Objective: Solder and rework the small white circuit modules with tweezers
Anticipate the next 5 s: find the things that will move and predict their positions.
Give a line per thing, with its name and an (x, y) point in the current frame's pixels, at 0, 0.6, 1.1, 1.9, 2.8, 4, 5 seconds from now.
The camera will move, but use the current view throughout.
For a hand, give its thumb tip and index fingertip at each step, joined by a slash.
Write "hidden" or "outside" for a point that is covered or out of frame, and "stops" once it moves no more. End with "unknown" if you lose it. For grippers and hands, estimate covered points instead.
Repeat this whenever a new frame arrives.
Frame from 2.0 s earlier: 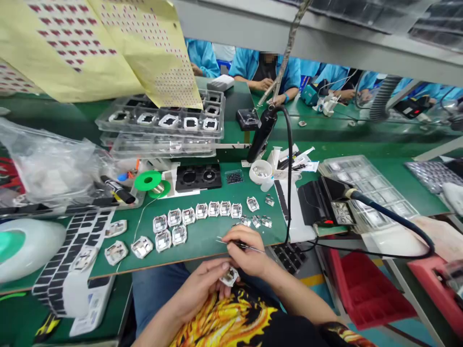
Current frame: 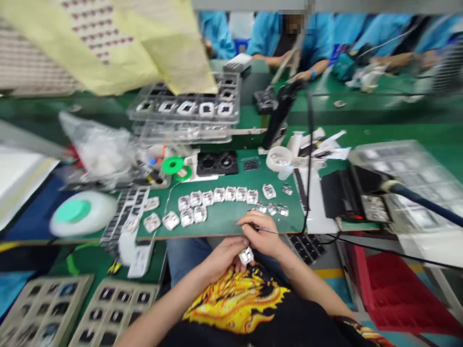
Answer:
white circuit module: (246, 256) (244, 256) (198, 245) (161, 202) (166, 203) stops
white circuit module: (200, 214) (200, 214) (200, 214) (200, 214) (200, 214) (204, 217) (209, 221)
left hand: (254, 242)/(255, 254) (255, 279)/(258, 254) (210, 251)/(212, 230) (164, 204)/(162, 185) (175, 214)/(174, 209) (205, 225)/(202, 212) (212, 226)/(210, 214)

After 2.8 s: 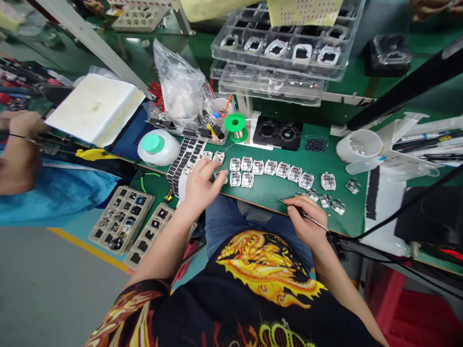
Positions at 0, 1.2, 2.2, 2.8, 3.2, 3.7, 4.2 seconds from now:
white circuit module: (247, 179) (249, 184) (253, 190) (272, 199) (273, 189) stops
left hand: (225, 172)/(223, 168) (248, 192)/(247, 178) (253, 195)/(254, 183) (277, 211)/(272, 192) (276, 199)/(274, 182) stops

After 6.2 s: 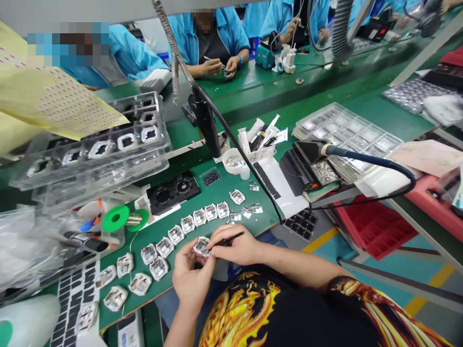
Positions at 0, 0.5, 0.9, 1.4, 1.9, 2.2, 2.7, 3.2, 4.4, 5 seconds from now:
metal tweezers: (226, 240) (225, 241) (225, 238) (226, 237) (226, 248) (223, 253) (221, 254) (222, 255) (224, 249) (223, 246)

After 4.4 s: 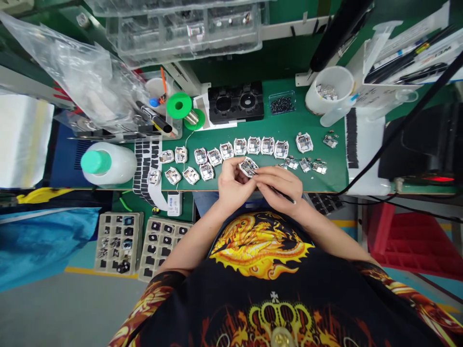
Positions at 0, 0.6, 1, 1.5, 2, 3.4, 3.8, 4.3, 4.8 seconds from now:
metal tweezers: (276, 190) (275, 186) (283, 177) (277, 182) (279, 176) (279, 174) (282, 176) (277, 175) (276, 177)
left hand: (255, 177)/(245, 162) (254, 177)/(245, 162) (256, 175)/(241, 161) (255, 175)/(242, 161) (256, 175)/(243, 161) (255, 174)/(242, 152) (255, 175)/(244, 153) stops
right hand: (259, 183)/(251, 179) (260, 180)/(251, 176) (268, 174)/(262, 171) (262, 178)/(255, 176) (266, 172)/(261, 168) (264, 170)/(261, 166) (264, 171)/(263, 168) (262, 171)/(258, 168) (260, 171)/(256, 170)

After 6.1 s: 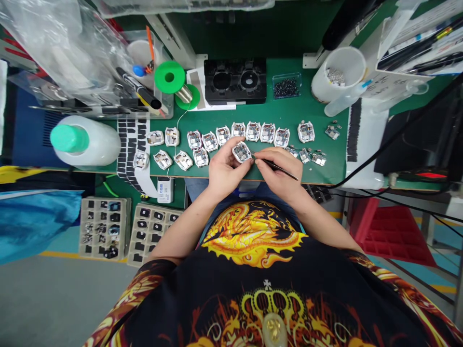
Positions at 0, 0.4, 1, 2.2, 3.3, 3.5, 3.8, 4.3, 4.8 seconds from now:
metal tweezers: (274, 167) (272, 171) (270, 173) (265, 177) (264, 179) (262, 181) (259, 183) (260, 186) (266, 178)
right hand: (258, 160)/(253, 158) (255, 164)/(249, 160) (253, 166)/(247, 163) (254, 167)/(246, 160) (252, 174)/(242, 162) stops

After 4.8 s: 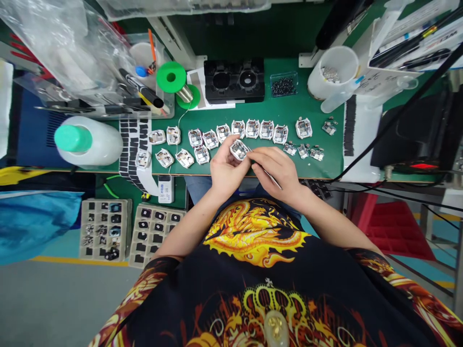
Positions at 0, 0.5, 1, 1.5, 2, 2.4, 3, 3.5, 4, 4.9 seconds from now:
metal tweezers: (265, 173) (267, 170) (269, 170) (263, 177) (268, 174) (268, 169) (269, 167) (270, 166) (271, 167) (274, 176)
white circuit module: (239, 149) (239, 150) (239, 154) (243, 152) (238, 151) (238, 150) (239, 151) (240, 151) (240, 155) (241, 163)
left hand: (250, 155)/(241, 137) (250, 157)/(241, 137) (248, 161)/(242, 141) (248, 159)/(243, 139) (250, 156)/(240, 138) (251, 156)/(239, 138) (251, 156)/(240, 138) (251, 158)/(242, 139) (250, 161)/(244, 142) (235, 154)/(242, 152)

